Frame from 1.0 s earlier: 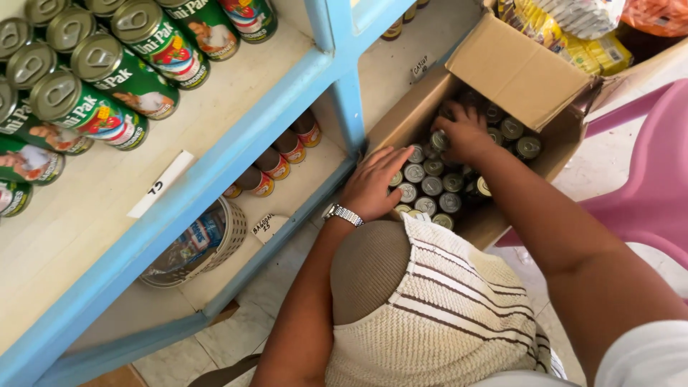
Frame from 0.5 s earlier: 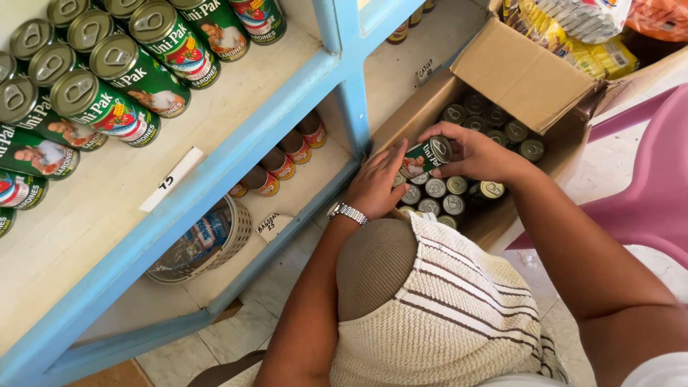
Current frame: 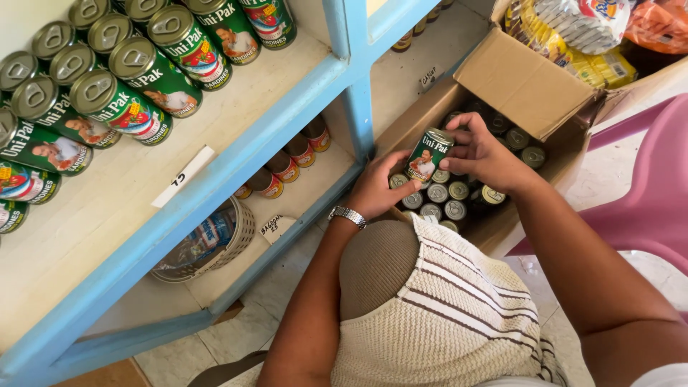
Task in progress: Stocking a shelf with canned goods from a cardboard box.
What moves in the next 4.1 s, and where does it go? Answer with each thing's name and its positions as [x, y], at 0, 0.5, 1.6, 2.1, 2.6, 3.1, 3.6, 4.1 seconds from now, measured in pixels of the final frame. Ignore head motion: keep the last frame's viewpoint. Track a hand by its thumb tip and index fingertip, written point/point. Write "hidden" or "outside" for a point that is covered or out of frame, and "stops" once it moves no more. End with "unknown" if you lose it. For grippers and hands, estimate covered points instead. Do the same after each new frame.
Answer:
green Uni-Pak sardine can: [428, 156] [423, 151] [346, 90] outside [72, 155] [79, 155] [75, 151] [80, 132]
left hand: [418, 185]/[410, 151] [413, 173]/[408, 151] [332, 148]/[320, 87] [26, 169]/outside [99, 186]/[65, 151] [107, 185]/[74, 153] [106, 174]/[72, 148] [106, 157]/[66, 138]
right hand: [446, 165]/[450, 130] [441, 159]/[448, 127] [383, 99]/[393, 64] [20, 109]/outside [102, 144]/[61, 122] [90, 150]/[83, 124] [92, 135]/[87, 117] [100, 114]/[103, 115]

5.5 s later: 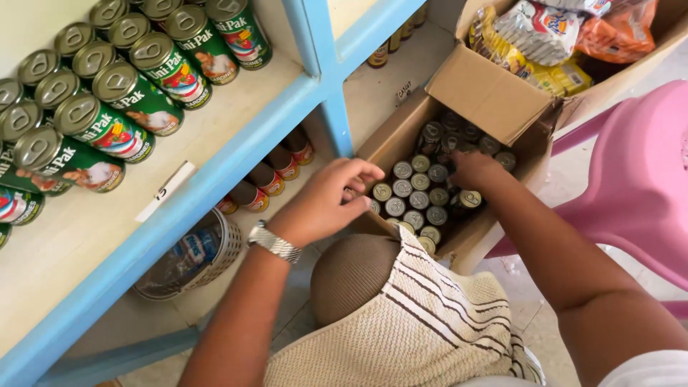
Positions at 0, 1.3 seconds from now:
left hand: [369, 201]/[376, 176] [408, 194]/[401, 167]
right hand: [449, 184]/[444, 159] [421, 154]/[430, 153]

